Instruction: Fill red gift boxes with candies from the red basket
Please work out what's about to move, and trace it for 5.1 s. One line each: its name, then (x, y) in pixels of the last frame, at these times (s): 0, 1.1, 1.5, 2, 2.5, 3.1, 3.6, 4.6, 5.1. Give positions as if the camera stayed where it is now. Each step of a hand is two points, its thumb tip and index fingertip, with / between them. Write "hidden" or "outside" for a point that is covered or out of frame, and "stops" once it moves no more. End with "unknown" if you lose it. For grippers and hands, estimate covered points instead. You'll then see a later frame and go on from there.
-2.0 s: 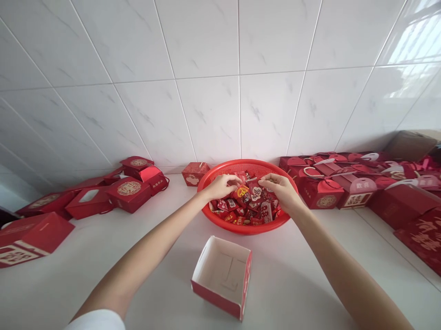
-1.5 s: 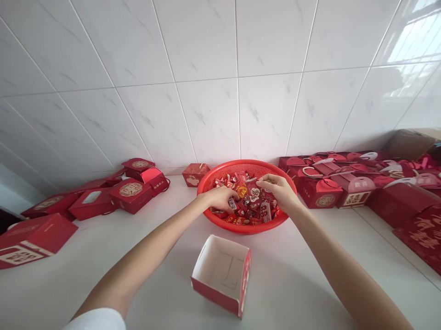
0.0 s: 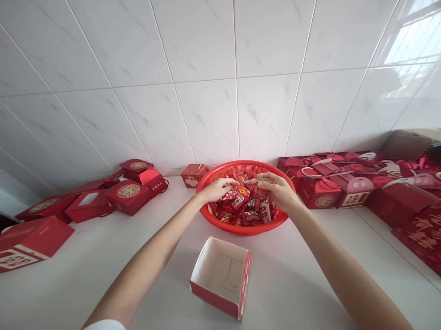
red gift box with white interior: (221, 278) (221, 278) (221, 278) (221, 278) (221, 278) (221, 278) (221, 278) (237, 280) (243, 276)
handful of red and gold wrapped candies: (255, 185) (260, 184) (258, 184) (256, 181) (273, 168) (269, 172) (260, 178) (237, 286) (237, 286)
left hand: (232, 187)/(239, 187) (222, 205)/(230, 192) (216, 208)/(227, 191) (245, 186)/(250, 165) (247, 197)/(250, 194) (249, 203)/(236, 202) (259, 192)/(247, 200) unknown
right hand: (256, 184)/(259, 178) (261, 181)/(261, 177) (259, 183)/(263, 177) (254, 179)/(256, 179) (273, 165)/(277, 164) (271, 169)/(271, 166) (261, 180)/(264, 173) (230, 246)/(223, 249) (257, 270)/(250, 254)

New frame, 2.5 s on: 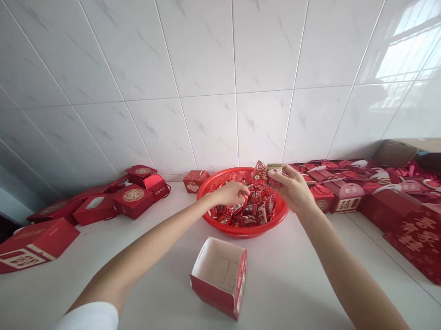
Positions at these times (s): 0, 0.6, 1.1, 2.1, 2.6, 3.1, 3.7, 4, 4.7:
red gift box with white interior: (220, 278) (220, 278) (220, 278) (235, 278) (240, 276) (240, 277) (239, 278) (236, 281) (243, 282)
handful of red and gold wrapped candies: (267, 174) (263, 177) (254, 183) (233, 278) (233, 278) (233, 278) hidden hidden hidden
left hand: (245, 201)/(248, 199) (247, 207)/(235, 206) (254, 196)/(244, 203) unknown
right hand: (267, 172)/(271, 171) (264, 175)/(266, 173) (255, 184)/(259, 178) (228, 243)/(221, 246) (252, 267)/(246, 253) (256, 283)/(267, 283) (255, 270)/(267, 283) (251, 278)/(241, 274) (239, 297)/(245, 263)

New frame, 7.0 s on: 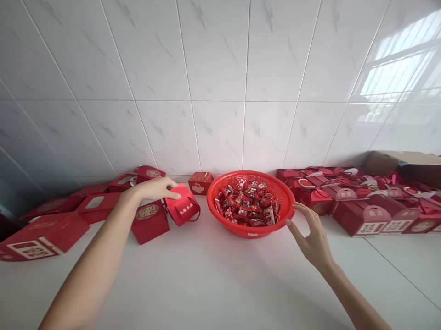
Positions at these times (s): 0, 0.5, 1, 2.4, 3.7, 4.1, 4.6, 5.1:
red gift box with rope handle and rounded flaps: (182, 204) (267, 285) (264, 271) (255, 275) (250, 266) stops
handful of candies with red and yellow packet: hidden hidden hidden hidden hidden (245, 205) (247, 199) (254, 188)
left hand: (183, 200)/(165, 195) (259, 265)/(258, 273) (255, 251)/(240, 267) (234, 246)/(227, 251) (239, 206)/(243, 204) (240, 198)/(246, 197) (242, 205)/(247, 194) (255, 192)/(251, 182)
right hand: (288, 218)/(291, 206) (264, 242)/(259, 225) (279, 255)/(274, 250) (275, 283)/(264, 234) (261, 193)/(259, 188) (259, 205)/(252, 199) (258, 206)/(256, 204) (260, 186)/(264, 190)

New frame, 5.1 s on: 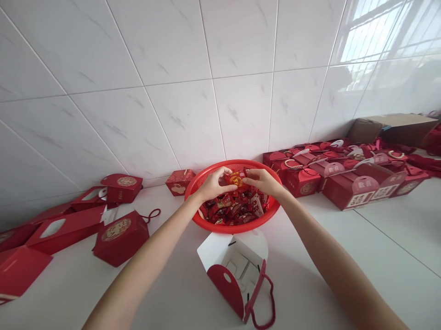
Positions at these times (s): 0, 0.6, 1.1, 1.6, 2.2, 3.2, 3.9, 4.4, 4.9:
handful of candies with red and yellow packet: (236, 181) (260, 173) (261, 171) (256, 177) (257, 175) (253, 175) stops
left hand: (237, 185)/(233, 174) (237, 198)/(241, 196) (237, 183)/(231, 186) (248, 202)/(249, 199) (246, 176)/(230, 183) (245, 173)/(246, 176) (239, 168)/(240, 156) (246, 176)/(241, 160) unknown
right hand: (241, 178)/(247, 182) (256, 158)/(259, 165) (258, 168)/(260, 165) (254, 173)/(258, 171) (255, 172)/(260, 170) (244, 181)/(250, 170) (248, 174)/(255, 167) (245, 179)/(250, 170) (246, 177)/(252, 169)

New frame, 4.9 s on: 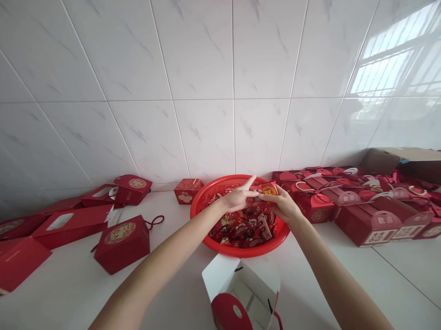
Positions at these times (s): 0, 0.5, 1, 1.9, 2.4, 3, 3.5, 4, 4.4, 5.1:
red gift box with rope handle and rounded flaps: (242, 297) (242, 297) (242, 297) (242, 297) (242, 297) (242, 297) (242, 297) (242, 297) (242, 297) (246, 309)
handful of candies with red and yellow packet: (267, 192) (271, 190) (272, 188) (272, 189) (271, 191) (268, 192) (260, 196) (269, 196) (269, 198) (254, 209)
right hand: (258, 196)/(264, 188) (261, 192)/(270, 187) (263, 188)/(271, 186) (263, 188)/(272, 188) (262, 190)/(270, 188) (258, 196)/(262, 190) (254, 193)/(256, 190) (261, 191)/(265, 190) (262, 191)/(267, 190) (256, 204)/(254, 201)

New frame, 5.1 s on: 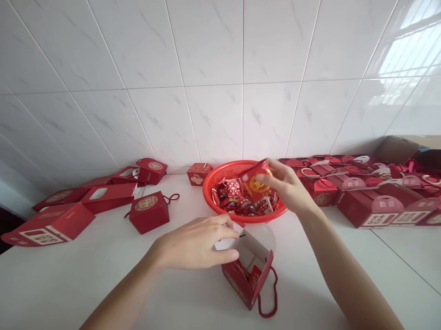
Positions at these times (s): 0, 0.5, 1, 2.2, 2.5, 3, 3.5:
red gift box with rope handle and rounded flaps: (247, 264) (245, 271) (248, 274) (250, 287) (249, 288) (247, 288) (260, 280)
handful of candies with red and yellow packet: (256, 181) (243, 270) (243, 270) hidden hidden hidden hidden
left hand: (238, 255)/(241, 244) (224, 294)/(240, 240) (227, 303)/(236, 247) (240, 314)/(236, 303) (231, 322)/(242, 321) (242, 285)/(229, 275) (247, 285)/(236, 264)
right hand: (258, 177)/(257, 176) (256, 238)/(249, 232) (278, 284)/(261, 238) (248, 253)/(257, 246) (251, 243)/(258, 246) (254, 272)/(250, 251) (268, 294)/(256, 266)

